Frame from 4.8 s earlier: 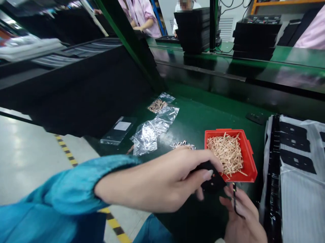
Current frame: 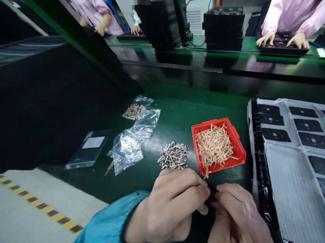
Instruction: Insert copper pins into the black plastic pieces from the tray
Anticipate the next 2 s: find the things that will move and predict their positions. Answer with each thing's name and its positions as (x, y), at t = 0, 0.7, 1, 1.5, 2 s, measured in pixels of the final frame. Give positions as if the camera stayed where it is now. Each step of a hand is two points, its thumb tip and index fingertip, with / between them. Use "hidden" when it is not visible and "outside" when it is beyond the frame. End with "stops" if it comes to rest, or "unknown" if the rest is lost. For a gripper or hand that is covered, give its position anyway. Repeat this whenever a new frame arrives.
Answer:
black plastic piece: (206, 215) (207, 216) (207, 216) (208, 217) (203, 224)
left hand: (190, 188)/(204, 208) (205, 210)/(207, 197) (202, 205)/(205, 201) (208, 207)/(212, 198) (205, 198)/(214, 199)

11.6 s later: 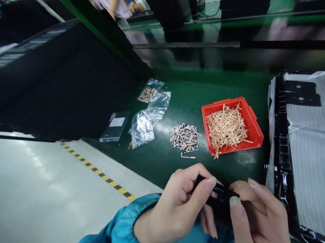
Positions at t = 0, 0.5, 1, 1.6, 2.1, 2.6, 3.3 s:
black plastic piece: (219, 200) (220, 196) (217, 204) (224, 207) (224, 208) (221, 205) (212, 209)
left hand: (215, 176)/(214, 190) (210, 188)/(214, 189) (212, 193)/(218, 196) (218, 203)/(224, 201) (218, 196)/(225, 205) unknown
right hand: (232, 199)/(243, 186) (232, 192)/(232, 191) (227, 192)/(229, 179) (228, 195)/(227, 188) (233, 199)/(228, 193) (228, 200)/(224, 206) (219, 199)/(217, 200)

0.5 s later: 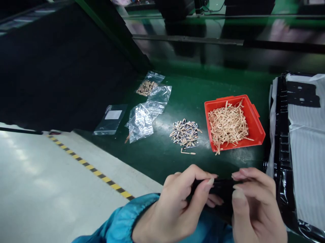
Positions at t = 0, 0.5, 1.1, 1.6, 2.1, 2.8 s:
black plastic piece: (221, 191) (219, 198) (226, 201) (226, 202) (223, 199) (215, 202)
left hand: (211, 183)/(216, 184) (214, 188)/(220, 190) (219, 197)/(227, 196) (221, 191)/(228, 199) unknown
right hand: (233, 187)/(234, 186) (228, 187)/(231, 174) (230, 189)/(230, 183) (234, 193)/(230, 188) (230, 194)/(225, 200) (221, 193)/(220, 194)

